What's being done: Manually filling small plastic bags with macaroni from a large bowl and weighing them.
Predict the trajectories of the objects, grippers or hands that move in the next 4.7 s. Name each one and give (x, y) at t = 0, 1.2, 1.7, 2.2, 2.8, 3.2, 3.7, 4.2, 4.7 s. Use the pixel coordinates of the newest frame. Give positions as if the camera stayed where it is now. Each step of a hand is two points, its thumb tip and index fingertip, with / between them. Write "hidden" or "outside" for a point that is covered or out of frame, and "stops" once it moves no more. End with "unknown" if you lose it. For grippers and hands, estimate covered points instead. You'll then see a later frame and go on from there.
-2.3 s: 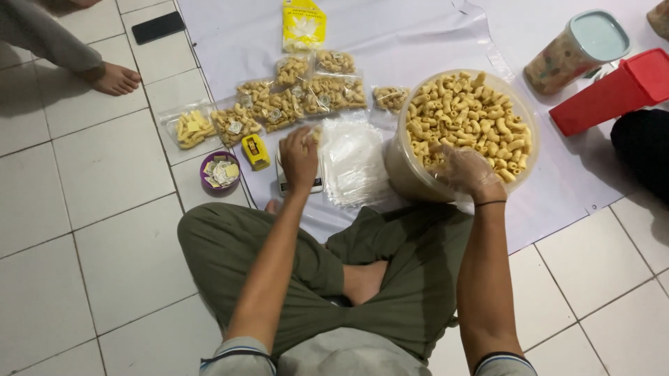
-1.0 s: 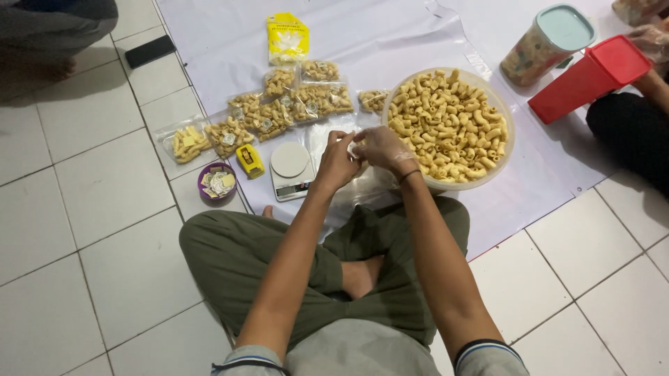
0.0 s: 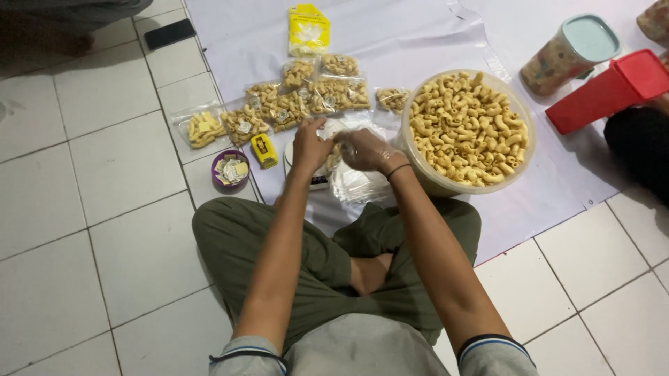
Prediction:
clear plastic bag of macaroni: (331, 153) (298, 145) stops
left hand: (330, 142)/(326, 122) (261, 149)/(259, 139) (264, 150)/(262, 139) (272, 144)/(272, 134) (404, 152)/(409, 137) (392, 156)/(409, 135) (271, 150)/(273, 131) (260, 169)/(258, 150) (261, 166)/(264, 150)
right hand: (343, 152)/(335, 148) (322, 147)/(327, 138) (323, 149)/(334, 143) (343, 139)/(346, 134) (416, 128)/(416, 105) (427, 130)/(420, 122) (405, 101)/(405, 92) (338, 154)/(340, 148) (343, 139)/(345, 139)

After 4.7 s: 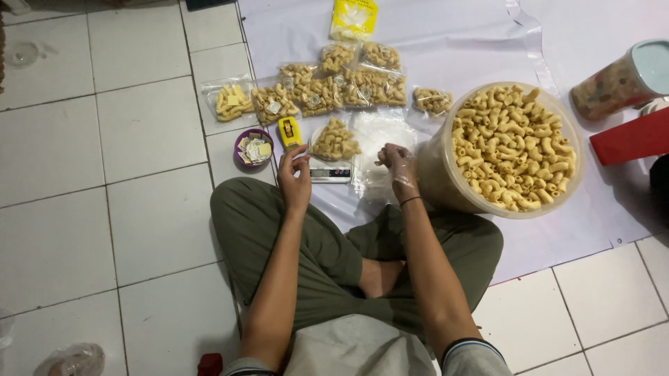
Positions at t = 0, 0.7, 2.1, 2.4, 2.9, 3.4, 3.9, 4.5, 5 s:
clear plastic bag of macaroni: (334, 141) (334, 141) (355, 144) (352, 146) (367, 147) (377, 146) (365, 138) (363, 146) (372, 152)
left hand: (302, 162)/(307, 146) (301, 164)/(305, 146) (327, 157)/(309, 143) (355, 175)/(341, 146) (366, 176)/(358, 147) (278, 161)/(276, 156) (262, 150)/(266, 149) (257, 151)/(257, 151) (252, 147)/(251, 150)
right hand: (388, 145)/(388, 144) (405, 150)/(402, 150) (352, 123)/(349, 124) (368, 138)/(368, 143) (374, 159)/(378, 138) (389, 149)/(392, 138) (379, 141)/(383, 130) (377, 150)/(381, 140) (387, 158)/(389, 149)

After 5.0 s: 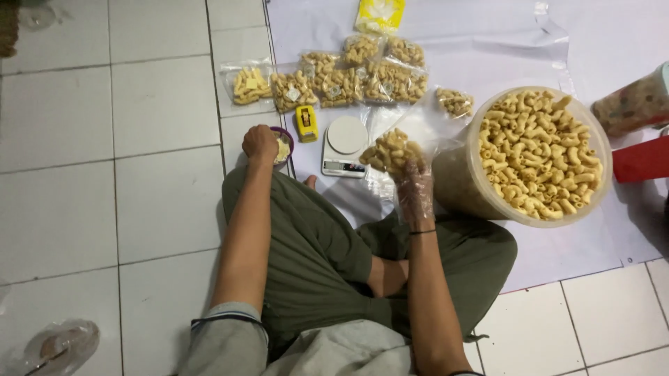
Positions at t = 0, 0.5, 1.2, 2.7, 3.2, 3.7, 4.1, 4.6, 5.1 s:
clear plastic bag of macaroni: (394, 150) (398, 155) (409, 157) (421, 182) (417, 181) (414, 180) (425, 177) (427, 150) (416, 171)
small paper label: hidden hidden (431, 119) (414, 182) (415, 188) hidden hidden hidden hidden
left hand: (269, 136)/(268, 139) (267, 140)/(269, 137) (427, 121)/(427, 118) (408, 192)/(408, 184) (417, 191)/(411, 176) (423, 171)/(414, 171) (421, 178)/(422, 143) (428, 162)/(391, 96) (407, 141)/(426, 146)
right hand: (410, 159)/(413, 149) (413, 163)/(416, 154) (411, 164)/(422, 147) (413, 174)/(420, 163) (455, 165)/(421, 156) (444, 166)/(414, 158) (457, 173)/(429, 159) (461, 165)/(442, 147) (467, 182)/(501, 138)

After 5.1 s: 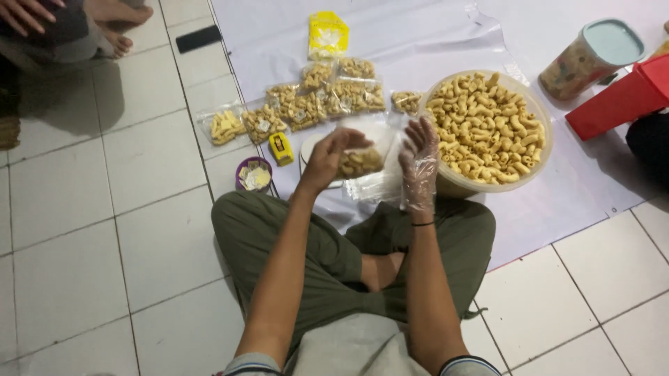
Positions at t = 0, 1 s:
left hand: (345, 134)/(364, 136) (343, 142)/(349, 137)
right hand: (401, 157)/(426, 116) (396, 156)/(388, 146)

